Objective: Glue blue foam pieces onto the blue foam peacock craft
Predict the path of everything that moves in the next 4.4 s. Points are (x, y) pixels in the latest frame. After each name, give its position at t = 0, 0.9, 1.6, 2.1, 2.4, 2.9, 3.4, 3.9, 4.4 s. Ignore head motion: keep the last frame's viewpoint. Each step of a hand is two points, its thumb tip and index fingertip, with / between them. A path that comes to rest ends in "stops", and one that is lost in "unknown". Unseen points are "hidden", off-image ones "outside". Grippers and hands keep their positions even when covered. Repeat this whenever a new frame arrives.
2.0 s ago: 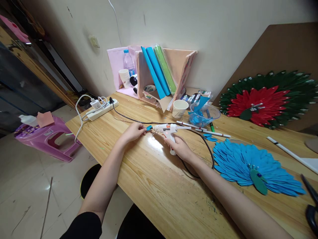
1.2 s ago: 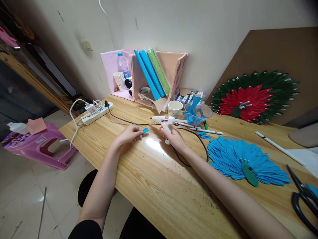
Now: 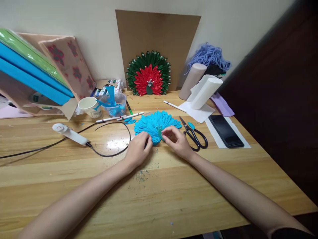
right hand: (163, 136)/(162, 134) (161, 139)/(160, 139) stops

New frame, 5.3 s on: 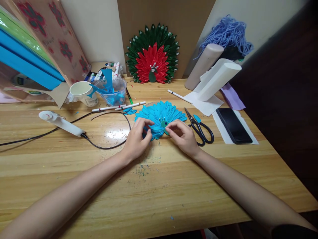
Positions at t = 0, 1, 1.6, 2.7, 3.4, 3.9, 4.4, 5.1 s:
small blue foam feather: (197, 119) (197, 119) (197, 119) (197, 119) (163, 129) hidden hidden (163, 132)
left hand: (151, 130)/(155, 126) (153, 127)/(153, 127) (153, 129)/(154, 128) (148, 127)/(153, 122) (159, 235)/(174, 222) unknown
right hand: (167, 130)/(167, 130) (167, 129)/(166, 127) (165, 131)/(164, 132) (198, 113)/(197, 110) (165, 130)/(163, 129) (163, 133)/(160, 133) unknown

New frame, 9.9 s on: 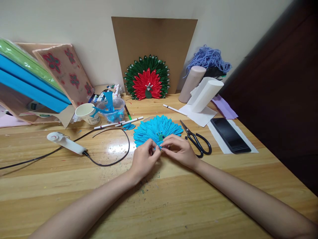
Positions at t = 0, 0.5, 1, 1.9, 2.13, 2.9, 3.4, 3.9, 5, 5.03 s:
left hand: (158, 147)/(156, 152) (159, 145)/(160, 148) (161, 146)/(163, 145) (162, 145)/(161, 151) (162, 145)/(161, 150) (158, 142)/(159, 152) (160, 144)/(159, 154) (159, 144)/(159, 154) (161, 148)/(161, 152) (161, 148)/(161, 152)
right hand: (164, 149)/(161, 147) (165, 146)/(162, 145) (164, 146)/(164, 145) (165, 149)/(165, 152) (165, 149)/(163, 148) stops

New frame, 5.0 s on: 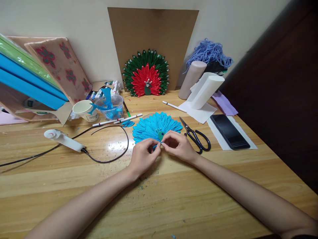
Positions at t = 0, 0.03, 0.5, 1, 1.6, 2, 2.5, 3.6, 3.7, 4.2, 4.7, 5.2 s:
small blue foam feather: (158, 145) (157, 145) (157, 146) (157, 145) (157, 144) (158, 142) (157, 139) (158, 140) (158, 140) (159, 140) (158, 143) (107, 153)
left hand: (160, 145)/(160, 149) (160, 145)/(160, 149) (159, 146)/(159, 150) (160, 144)/(160, 148) (160, 144)/(160, 148) (158, 143)/(158, 147) (160, 141)/(157, 143) (160, 141)/(159, 145) (161, 141)/(158, 146) (156, 137)/(159, 150) (158, 141)/(158, 156) (102, 155)/(109, 166)
right hand: (162, 144)/(163, 144) (162, 145)/(163, 145) (162, 144)/(163, 145) (162, 143)/(163, 144) (162, 142)/(162, 143) (163, 141)/(164, 142) (165, 138)/(167, 140) (164, 140)/(164, 143) (164, 140)/(165, 143) (167, 140)/(166, 141) (165, 148)/(161, 149) (165, 147)/(160, 147)

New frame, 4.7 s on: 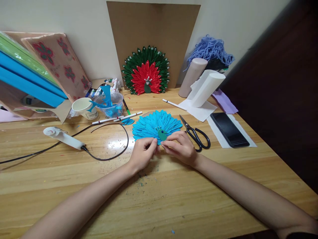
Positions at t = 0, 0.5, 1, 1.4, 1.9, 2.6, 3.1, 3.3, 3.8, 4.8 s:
white hot glue gun: (62, 137) (62, 137) (62, 137) (68, 141) (71, 149) (70, 149) (69, 150) (70, 149) (70, 149) (49, 148)
small blue foam feather: (158, 141) (106, 150) (42, 160) (45, 156) (47, 155) (47, 155) (47, 156) (48, 156) (50, 156) (34, 168)
left hand: (158, 138)/(158, 153) (102, 153)/(109, 163) (36, 162)/(51, 167) (37, 160)/(55, 161) (38, 160)/(55, 159) (38, 160)/(55, 159) (39, 160)/(56, 160) (40, 160)/(57, 160) (41, 160)/(58, 159) (22, 174)/(41, 180)
right hand: (164, 146)/(161, 146) (165, 144)/(160, 145) (80, 154)/(80, 140) (66, 152)/(72, 151) (69, 159)/(76, 160) (71, 157)/(81, 162) (70, 158)/(80, 163) (71, 158)/(81, 162) (71, 158)/(81, 162) (64, 155)/(63, 149)

